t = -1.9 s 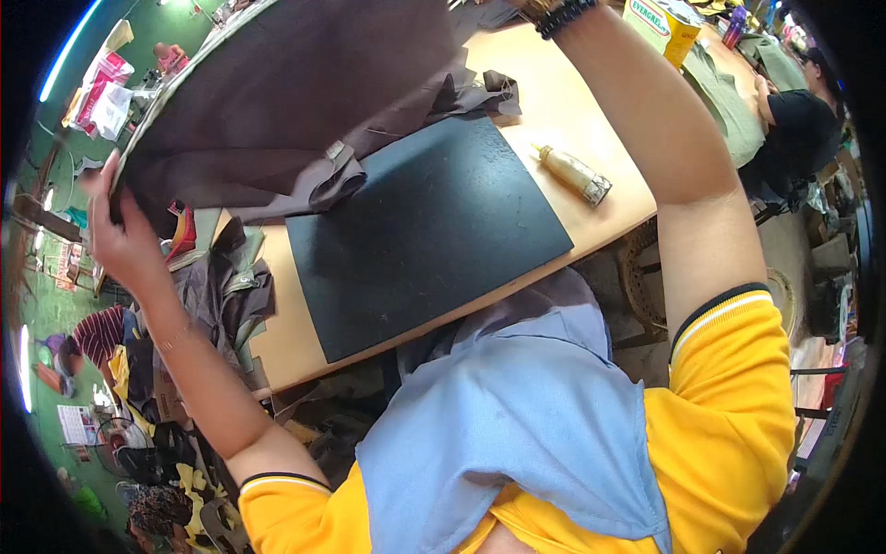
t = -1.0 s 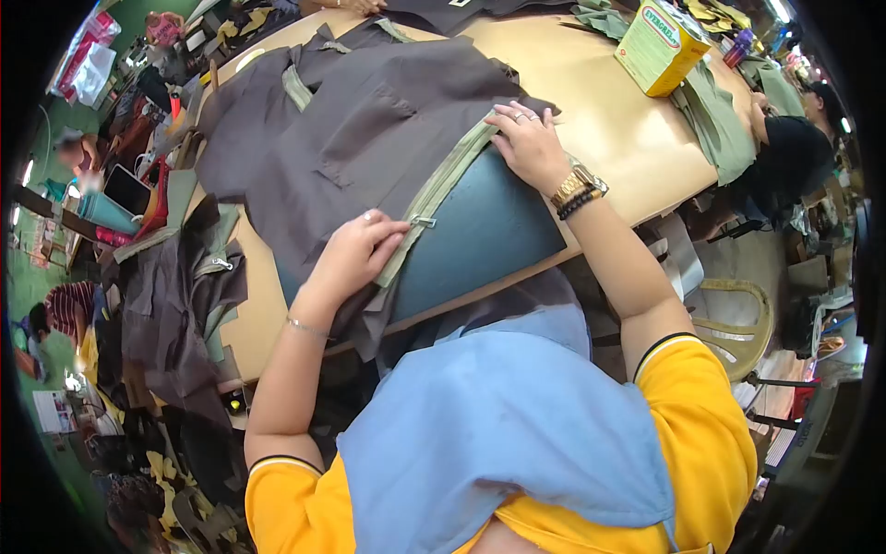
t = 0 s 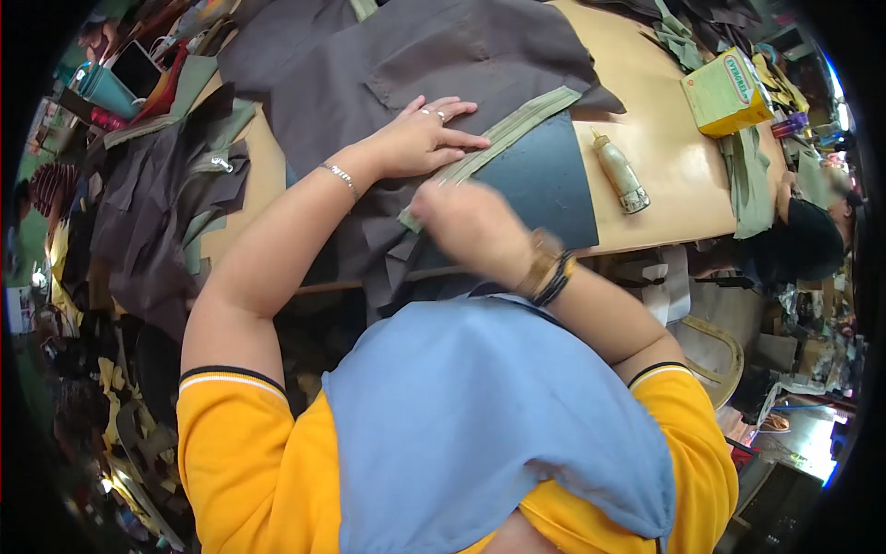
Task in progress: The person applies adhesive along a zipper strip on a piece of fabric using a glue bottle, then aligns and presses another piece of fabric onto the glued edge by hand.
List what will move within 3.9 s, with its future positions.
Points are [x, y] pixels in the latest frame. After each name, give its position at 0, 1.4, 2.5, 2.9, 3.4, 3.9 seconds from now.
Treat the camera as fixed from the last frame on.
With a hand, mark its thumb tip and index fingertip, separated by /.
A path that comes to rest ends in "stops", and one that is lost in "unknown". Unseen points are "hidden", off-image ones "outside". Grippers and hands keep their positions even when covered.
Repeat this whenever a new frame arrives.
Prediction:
glue squeeze bottle: [620, 173] [625, 129] [608, 137] [601, 144] [578, 157] [554, 177]
right hand: [417, 210]/[429, 204] [632, 148]/[643, 120] [617, 155]/[623, 126] [610, 163]/[616, 130] [591, 175]/[596, 142] [569, 196]/[571, 161]

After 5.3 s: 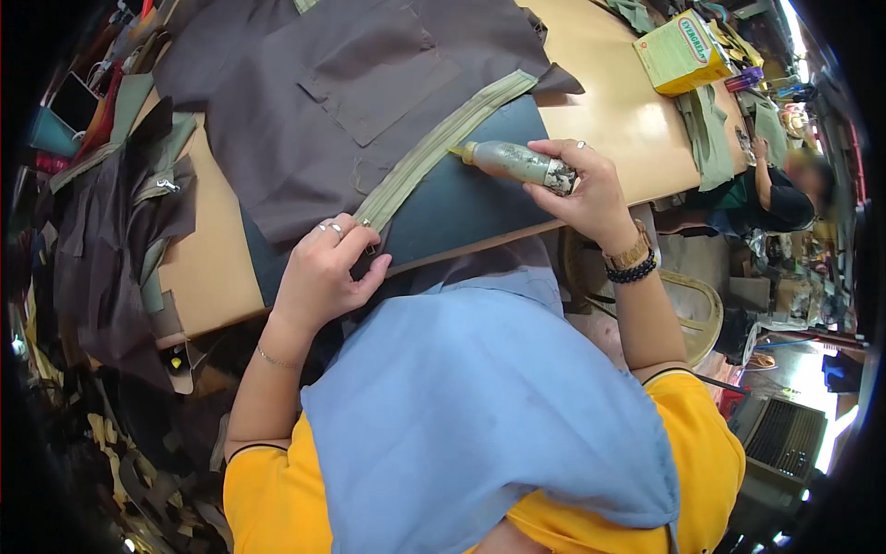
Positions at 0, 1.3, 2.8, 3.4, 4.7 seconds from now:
brown fabric panel with green zipper: [367, 94] [358, 126] [373, 80] [370, 84] [368, 89]
glue squeeze bottle: [516, 163] [450, 233] [572, 77] [564, 87] [519, 123]
left hand: [378, 255]/[370, 244] [353, 247]/[356, 228] stops
right hand: [534, 185]/[534, 146] [478, 248]/[464, 210] [584, 91]/[586, 69] [576, 104]/[574, 76] [538, 143]/[532, 107]

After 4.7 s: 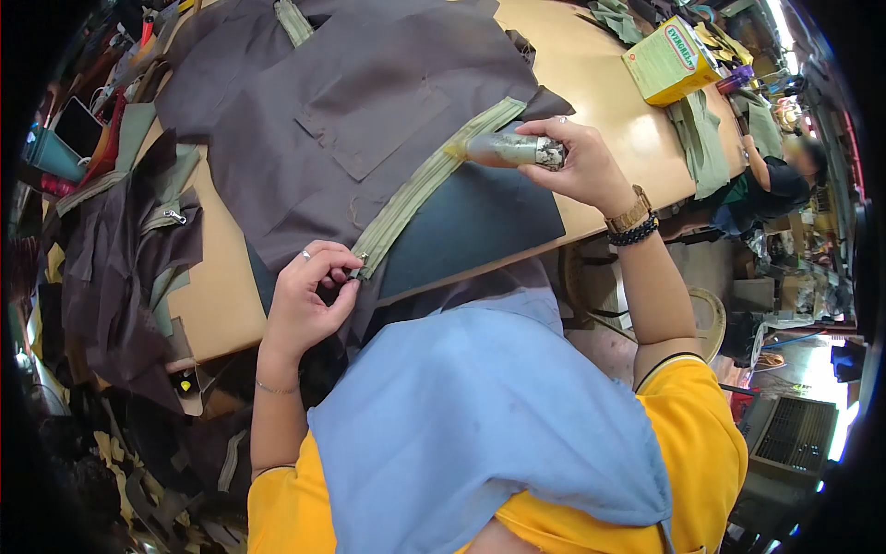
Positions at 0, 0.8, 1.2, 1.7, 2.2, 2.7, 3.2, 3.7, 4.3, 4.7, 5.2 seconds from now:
brown fabric panel with green zipper: [363, 125] [360, 139] [358, 141] [360, 143] [368, 135] [363, 130] [298, 89] hidden [238, 62] stops
glue squeeze bottle: [509, 150] [453, 202] [439, 211] [411, 238] [389, 251] [565, 129] [596, 154] [592, 156] [604, 157] [605, 147] [536, 118]
left hand: [353, 282]/[355, 265] [332, 267]/[316, 208] [322, 266]/[298, 196] [316, 267]/[297, 195] [308, 262]/[297, 198] [301, 243]/[268, 220] outside unknown
right hand: [528, 168]/[521, 133] [479, 218]/[461, 181] [467, 223]/[448, 186] [445, 244]/[418, 211] [425, 262]/[380, 243] [571, 156]/[575, 132] [599, 171]/[603, 156] [591, 172]/[599, 152] [606, 167]/[602, 156] [620, 166]/[601, 150] [555, 136]/[538, 126]

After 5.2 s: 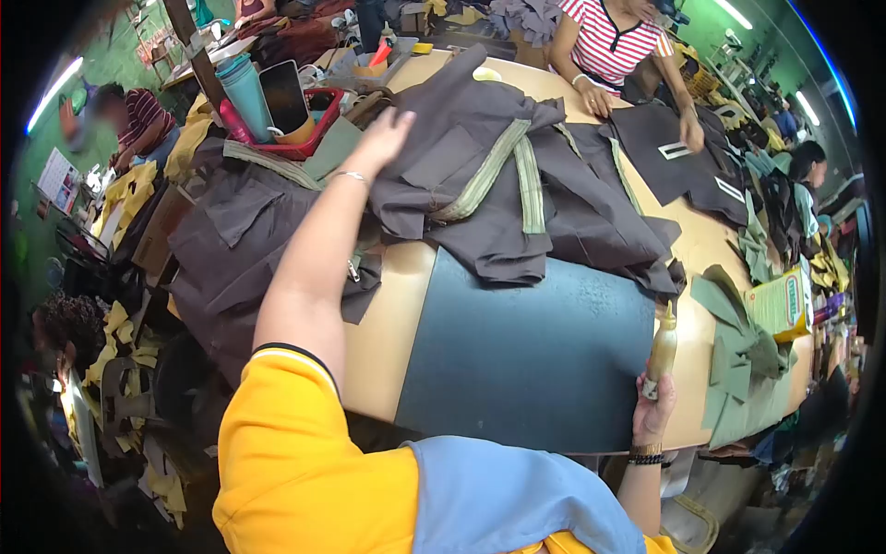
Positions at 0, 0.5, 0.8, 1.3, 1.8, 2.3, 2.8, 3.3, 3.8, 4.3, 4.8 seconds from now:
brown fabric panel with green zipper: [457, 159] [468, 163] [468, 165] [391, 143] stops
glue squeeze bottle: [662, 353] [661, 353] [661, 352] [661, 354] [662, 357] [661, 348] [638, 369] [567, 362] [580, 387] [573, 391] [571, 393]
glue-crusted stand with brush: hidden hidden [429, 98] [435, 78] [400, 30] [304, 26] [551, 346] [536, 333] [537, 335] [536, 331] [544, 329]
left hand: [414, 113]/[396, 108] [438, 123]/[412, 111] [437, 152]/[439, 146] [438, 82]/[424, 70] [388, 32]/[378, 30] [303, 4]/[283, 1] [544, 333]/[542, 298] [532, 367]/[517, 271] [526, 371]/[519, 275] [526, 373]/[512, 271] [530, 367]/[522, 270]
right hand: [667, 375]/[660, 358] [667, 376]/[660, 361] [666, 374]/[659, 359] [666, 374]/[658, 361] [666, 378]/[658, 363] [661, 370]/[656, 359] [629, 391]/[633, 360] [555, 388]/[582, 341] [564, 410]/[584, 363] [569, 407]/[576, 368] [565, 414]/[569, 375]

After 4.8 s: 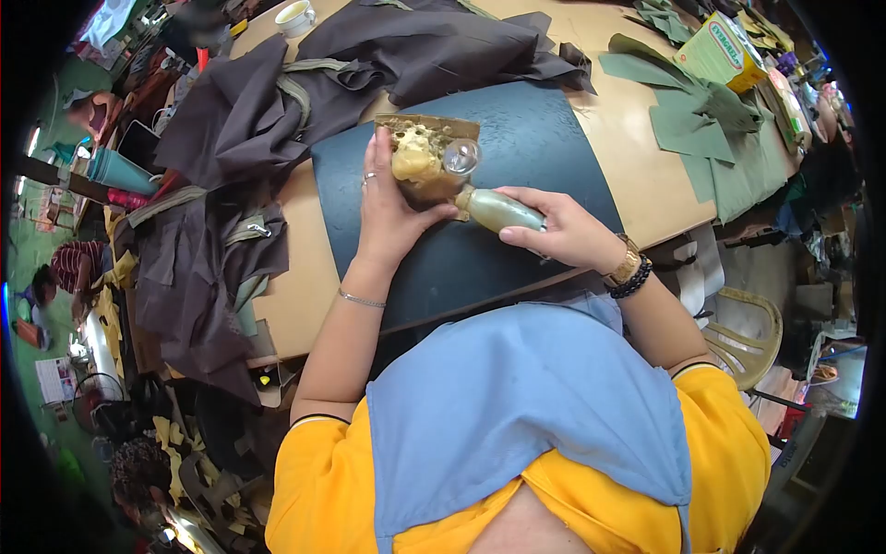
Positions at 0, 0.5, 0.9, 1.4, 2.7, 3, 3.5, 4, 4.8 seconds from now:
brown fabric panel with green zipper: [242, 115] [242, 115] [242, 115] [242, 115] [242, 115] [242, 115] [258, 118] [270, 105] [309, 108]
glue squeeze bottle: [501, 212] [530, 190] [603, 170] [649, 107] [681, 139] [671, 152] [695, 88] [636, 8] outside
glue-crusted stand with brush: [426, 163] [430, 162] [447, 167] [455, 195] [629, 28] outside stops
left hand: [453, 211]/[373, 127] [450, 212]/[369, 129] [452, 217]/[394, 133] [449, 207]/[407, 167] [630, 37]/[607, 34] [641, 71]/[632, 52] [221, 132]/[199, 143] [282, 131]/[283, 139] [271, 115]/[243, 133]
right hand: [503, 235]/[491, 196] [513, 219]/[505, 184] [557, 202]/[547, 178] [621, 143]/[621, 125] [643, 186]/[651, 167] [644, 189]/[651, 170] [659, 108]/[662, 93] [622, 11]/[627, 14] outside

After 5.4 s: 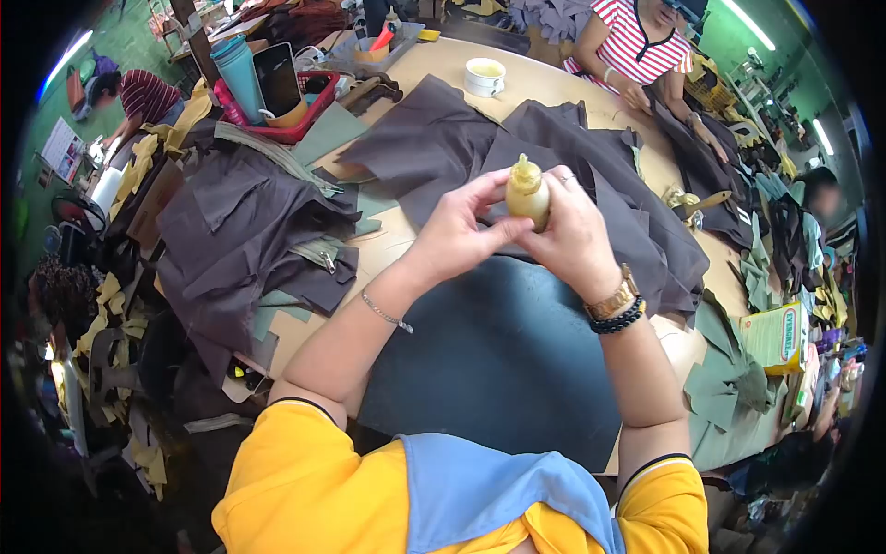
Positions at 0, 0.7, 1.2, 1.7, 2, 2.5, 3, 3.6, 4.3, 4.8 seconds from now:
glue squeeze bottle: [526, 197] [375, 74] [382, 78] [382, 78] [382, 78] [382, 78] [382, 78] [382, 78] [382, 78] hidden
dark brown fabric piece with green zipper: hidden hidden hidden [223, 474] [223, 474] [229, 448] [223, 442] [144, 316] [212, 286] [448, 535]
bundle of brown and green zippered fabric: [249, 235] [249, 235] [249, 235] [249, 235] [249, 235] [249, 235] [249, 235] [249, 235] [267, 213] [364, 228]
left hand: [526, 230]/[520, 164] [383, 89]/[367, 81] [501, 375]/[509, 348] [462, 429]/[466, 408] [276, 332]/[233, 303] [278, 415]/[250, 422] [234, 421]/[235, 422] [200, 203]/[192, 196] [226, 229]/[217, 202] [263, 196]/[272, 143]
right hand: [509, 222]/[527, 183] [534, 409]/[551, 376] [535, 408]/[550, 377] [560, 406]/[581, 371] [564, 403]/[582, 369] [568, 400]/[582, 367] [566, 406]/[582, 372] [560, 415]/[585, 381] [559, 414]/[584, 381] [531, 460]/[564, 393]

